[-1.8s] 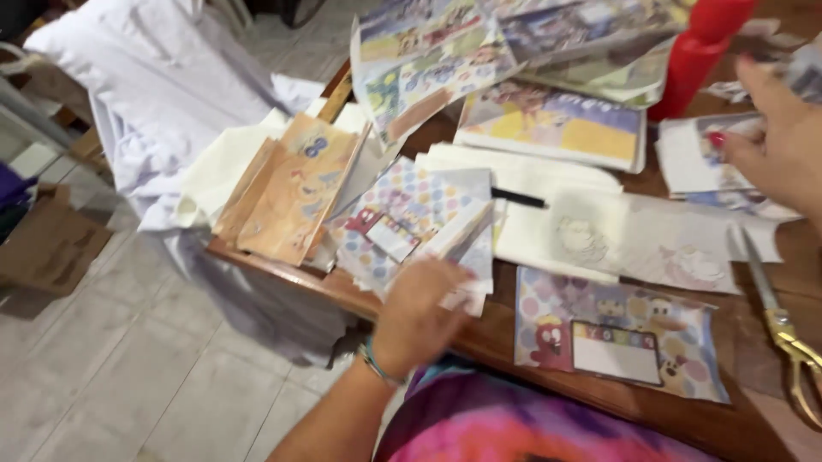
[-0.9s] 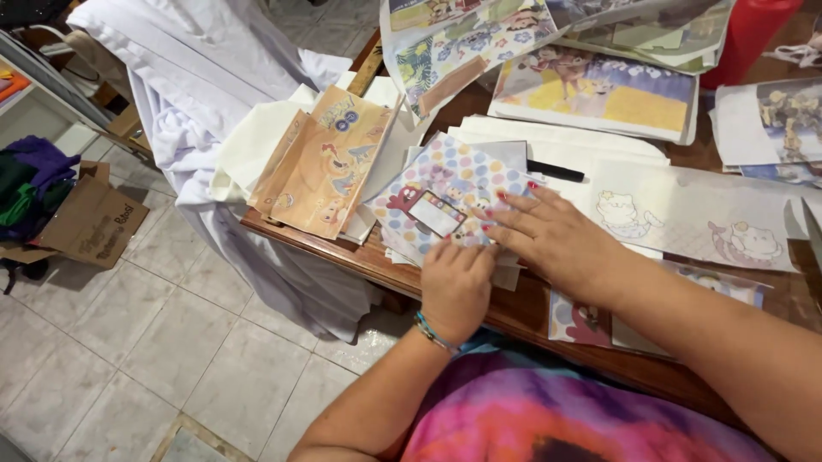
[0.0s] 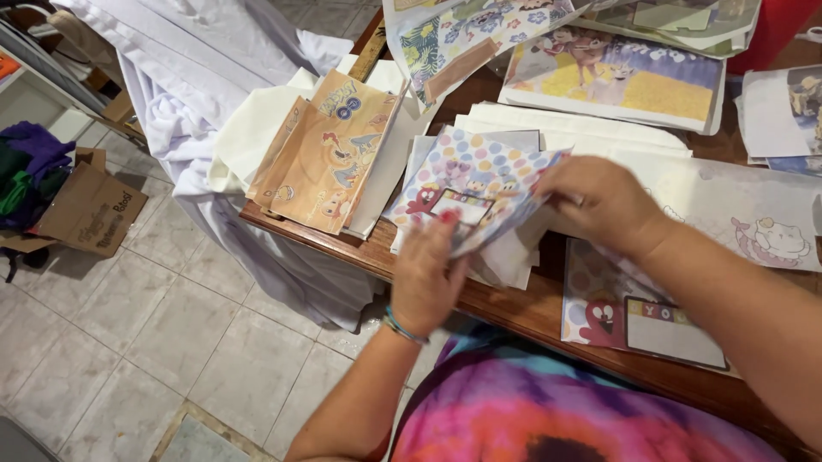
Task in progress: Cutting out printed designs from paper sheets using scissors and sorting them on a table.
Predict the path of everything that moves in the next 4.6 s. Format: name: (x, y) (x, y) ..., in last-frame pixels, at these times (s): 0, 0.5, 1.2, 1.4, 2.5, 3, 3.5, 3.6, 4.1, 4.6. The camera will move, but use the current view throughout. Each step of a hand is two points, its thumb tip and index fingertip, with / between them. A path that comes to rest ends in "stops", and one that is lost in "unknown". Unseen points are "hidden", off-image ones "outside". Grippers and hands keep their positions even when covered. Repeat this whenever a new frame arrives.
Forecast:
long sheet with bears and Free Fire prints: (507, 218) (499, 176) (562, 116) (580, 154) (648, 339) (684, 332) (692, 294) (675, 286) (651, 288) (650, 291)
left hand: (468, 254)/(456, 216) (423, 226)/(400, 185) (422, 212)/(422, 202) (439, 219)/(433, 200) (434, 250)/(468, 246) (451, 269)/(500, 262) (500, 258)/(529, 264) (485, 252)/(515, 259) (621, 286)/(604, 233) (637, 281)/(610, 254)
right hand: (549, 200)/(533, 192) (593, 128)/(598, 122) (747, 8)/(764, 10) (785, 124)/(753, 115) outside outside outside/(820, 388) (821, 390)/(791, 372) outside outside

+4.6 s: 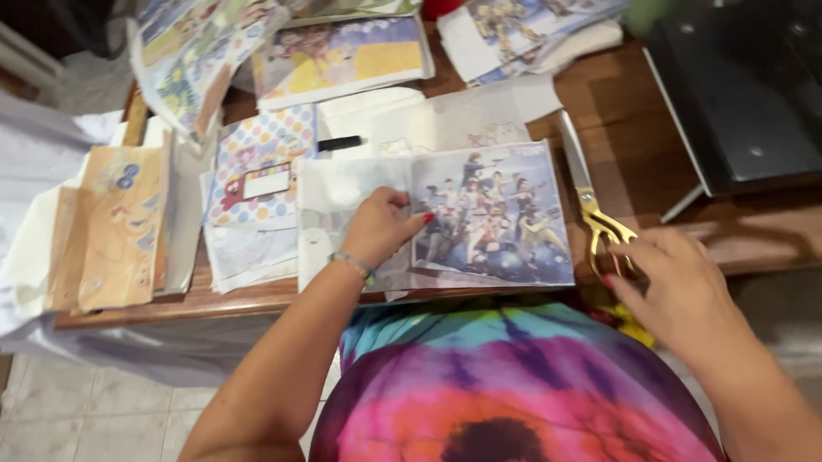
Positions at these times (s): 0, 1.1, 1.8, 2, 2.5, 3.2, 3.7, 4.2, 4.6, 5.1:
gold-handled scissors: (590, 208) (524, 266) (524, 266) (524, 266) (524, 266) (565, 221) (627, 237) (581, 322) (482, 314) (434, 309)
long sheet with bears and Free Fire prints: (434, 221) (498, 54) (360, 143) (366, 185) (390, 212) (399, 202) (396, 198) (395, 195) (383, 196) (366, 209)
left hand: (426, 217)/(406, 204) outside (179, 269)/(195, 268) (204, 286)/(223, 277) (236, 294)/(230, 300) (403, 324)/(389, 276) (377, 301)/(390, 274) (385, 289)/(389, 262) (392, 283)/(394, 260) (381, 275)/(384, 283)
right hand: (611, 280)/(611, 250) (494, 94)/(523, 77) outside (512, 67)/(512, 80) (560, 170)/(527, 153) (639, 258)/(641, 221) (684, 287)/(685, 237) (701, 344)/(669, 320) (561, 364)/(542, 350) (507, 358)/(497, 337)

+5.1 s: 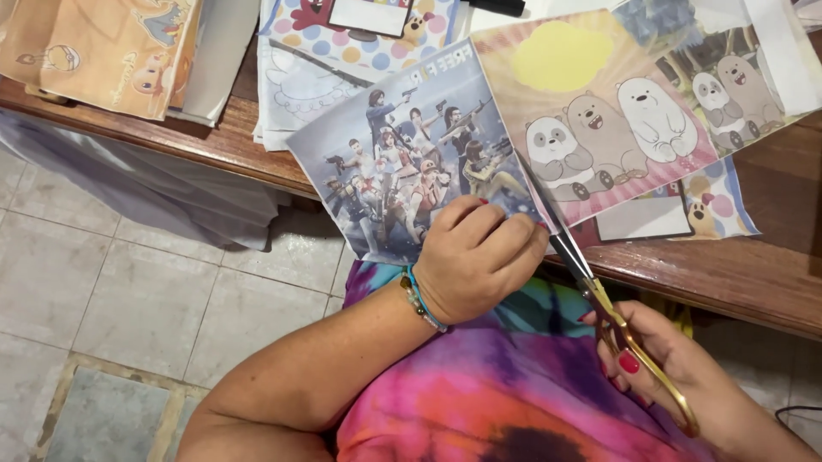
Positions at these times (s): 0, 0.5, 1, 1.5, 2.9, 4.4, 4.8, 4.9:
gold-handled scissors: (597, 293) (589, 283) (591, 280) (598, 277) (639, 272) hidden (600, 283) (603, 286)
left hand: (540, 222)/(540, 234) (536, 219)/(541, 230) (545, 221)/(548, 229) (550, 220)/(548, 232) (443, 81)/(464, 62) (454, 124)/(478, 98) stops
right hand: (618, 363)/(590, 325) (607, 355)/(583, 314) (603, 351)/(586, 312) (599, 340)/(583, 310) (611, 334)/(583, 310) unknown

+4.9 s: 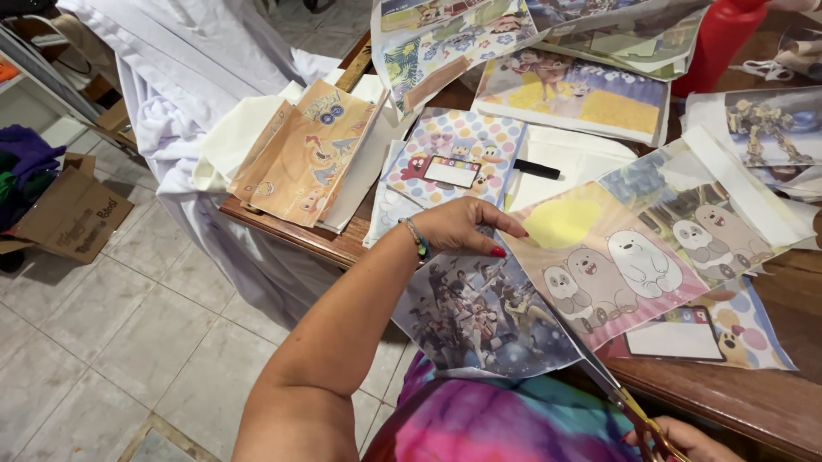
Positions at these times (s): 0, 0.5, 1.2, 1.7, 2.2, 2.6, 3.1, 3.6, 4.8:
gold-handled scissors: (624, 399) (640, 408) (656, 407) (659, 407) (663, 408) (664, 409) (651, 397) (648, 393) (648, 389)
left hand: (500, 255)/(522, 235) (507, 257)/(533, 232) (517, 249)/(544, 226) (520, 249)/(547, 224) (520, 249)/(549, 221) (521, 248)/(551, 220) (523, 251)/(553, 223) stops
right hand: outside/(628, 436) outside/(639, 453) outside/(643, 438) outside/(647, 441) outside/(654, 448) outside/(658, 451) outside/(642, 431) (673, 459)/(639, 424) (675, 459)/(643, 423)

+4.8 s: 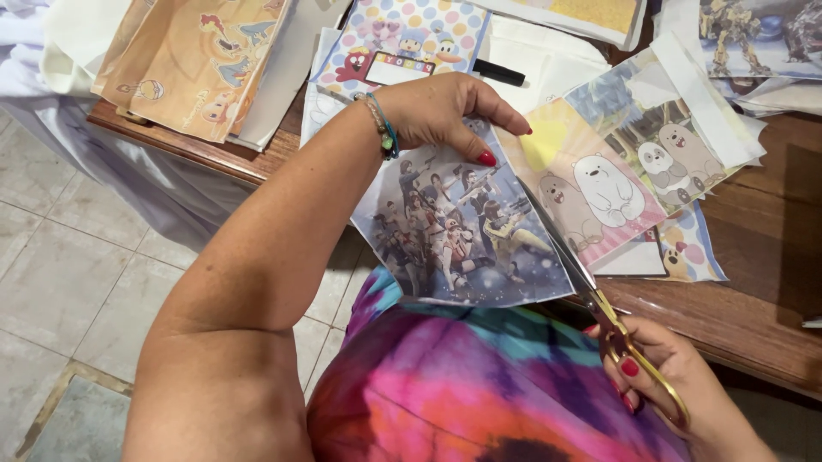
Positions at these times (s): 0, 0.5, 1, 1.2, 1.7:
gold-handled scissors: (600, 303) (589, 281) stops
right hand: (622, 367)/(591, 334) (610, 347)/(585, 316) (603, 340)/(584, 318) stops

